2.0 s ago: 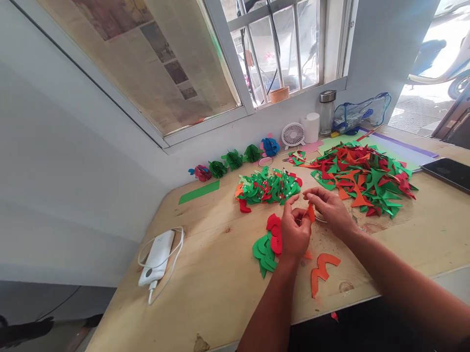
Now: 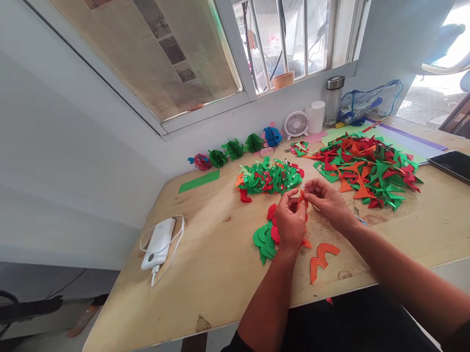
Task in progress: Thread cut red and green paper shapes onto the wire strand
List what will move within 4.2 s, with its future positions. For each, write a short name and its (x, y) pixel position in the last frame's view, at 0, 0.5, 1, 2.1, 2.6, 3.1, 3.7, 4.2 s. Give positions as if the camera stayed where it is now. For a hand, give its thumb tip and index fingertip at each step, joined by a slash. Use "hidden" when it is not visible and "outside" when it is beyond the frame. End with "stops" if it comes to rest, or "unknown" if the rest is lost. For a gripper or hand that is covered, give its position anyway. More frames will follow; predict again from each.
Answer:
right hand: (302, 194)/(306, 189) (301, 194)/(305, 189) (301, 192)/(304, 196) (301, 195)/(302, 199) (301, 195)/(302, 199) (301, 196)/(301, 199) (302, 195)/(300, 200) (304, 191)/(301, 195)

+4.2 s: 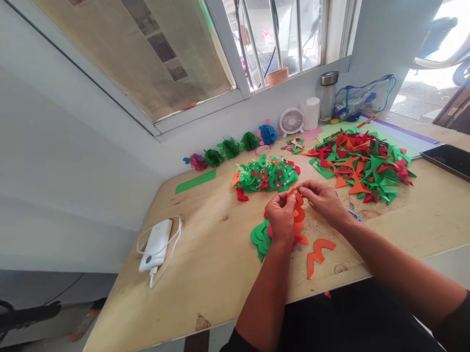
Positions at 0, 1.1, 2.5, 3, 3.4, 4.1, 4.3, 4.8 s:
right hand: (299, 188)/(297, 192) (297, 188)/(301, 197) (303, 183)/(307, 190) (303, 183)/(306, 188) (303, 183)/(306, 189) (308, 178)/(307, 184) (315, 177)/(313, 179) (324, 189)/(322, 193)

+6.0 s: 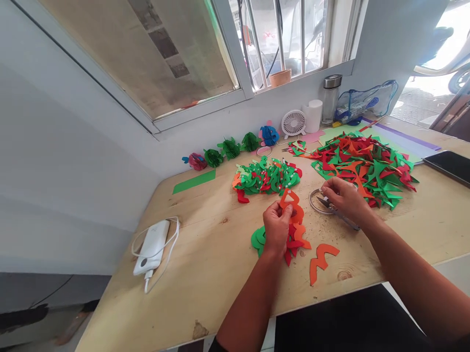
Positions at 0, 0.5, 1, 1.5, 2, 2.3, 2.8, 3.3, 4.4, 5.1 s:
orange wavy paper cutout: (293, 204) (291, 200) (295, 202) (295, 202) (295, 202) (295, 203) (293, 200) (295, 202) (306, 203) (265, 176)
left hand: (294, 206)/(293, 204) (291, 205)/(292, 203) (295, 207)/(295, 205) (296, 208)/(295, 203) (297, 208)/(296, 203) (296, 208)/(294, 201) (295, 207)/(291, 200) (299, 207)/(294, 198) (310, 209)/(307, 217) (267, 176)/(264, 177)
right hand: (322, 189)/(324, 193) (297, 202)/(299, 208) (300, 205)/(300, 209) (300, 206)/(300, 210) (300, 207)/(300, 211) (301, 207)/(300, 211) (302, 203)/(300, 204) (300, 207)/(300, 210) (305, 199)/(307, 206) (313, 192)/(309, 193)

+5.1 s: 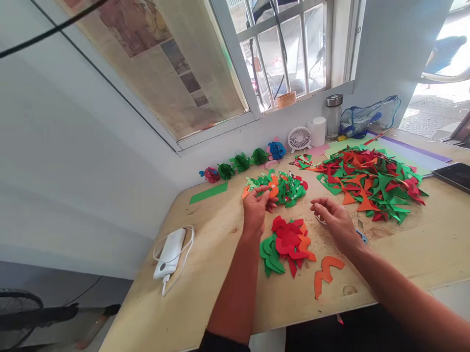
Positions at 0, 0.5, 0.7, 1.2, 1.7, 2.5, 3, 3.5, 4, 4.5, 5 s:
orange wavy paper cutout: (325, 273) (325, 273) (325, 273) (332, 269) (326, 275) (299, 210) (302, 225) (305, 224) (304, 223) (306, 224) (334, 235)
left hand: (271, 189)/(269, 189) (294, 225)/(294, 225) (329, 264)/(328, 252) (327, 265)/(333, 261) (322, 256)/(325, 260) (295, 215)/(286, 209) (301, 217)/(300, 222) (304, 219)/(302, 221) (301, 218)/(298, 219) (304, 219)/(301, 220) (329, 241)/(335, 242)
right hand: (313, 203)/(311, 205) (316, 203)/(313, 203) (316, 204)/(314, 203) (315, 205)/(312, 204) (316, 204)/(313, 203) (306, 207)/(307, 211) (303, 215)/(308, 225) (310, 205)/(310, 213) (333, 206)/(330, 207) (333, 209)/(333, 212) (331, 210)/(332, 213)

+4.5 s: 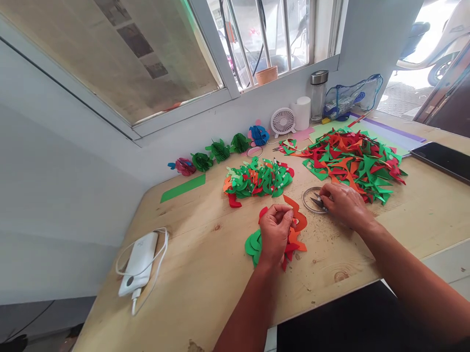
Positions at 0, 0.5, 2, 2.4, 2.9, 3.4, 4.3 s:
orange wavy paper cutout: (297, 215) (327, 224) (292, 212) (297, 214) (295, 221) stops
left hand: (295, 210)/(291, 212) (322, 231)/(329, 232) (292, 210)/(290, 206) (297, 212)/(294, 209) (297, 210)/(292, 205) (293, 209)/(296, 206) (295, 210)/(298, 208)
right hand: (323, 196)/(322, 199) (320, 197)/(321, 200) (293, 197)/(298, 202) (294, 200)/(298, 205) (292, 204)/(297, 207) stops

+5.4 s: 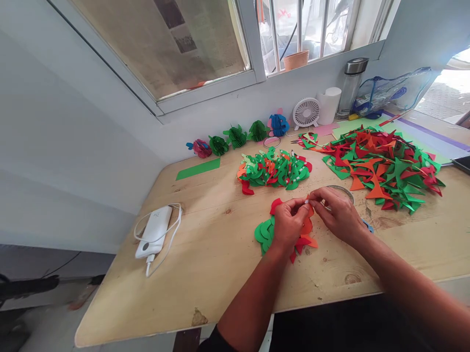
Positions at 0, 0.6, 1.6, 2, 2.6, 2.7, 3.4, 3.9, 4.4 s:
right hand: (313, 202)/(309, 204) (313, 203)/(305, 202) (315, 198)/(310, 201) (312, 200)/(313, 207) (313, 197)/(316, 205) (314, 195)/(318, 203) (320, 190)/(319, 194) (317, 199)/(311, 198) (314, 200)/(314, 202)

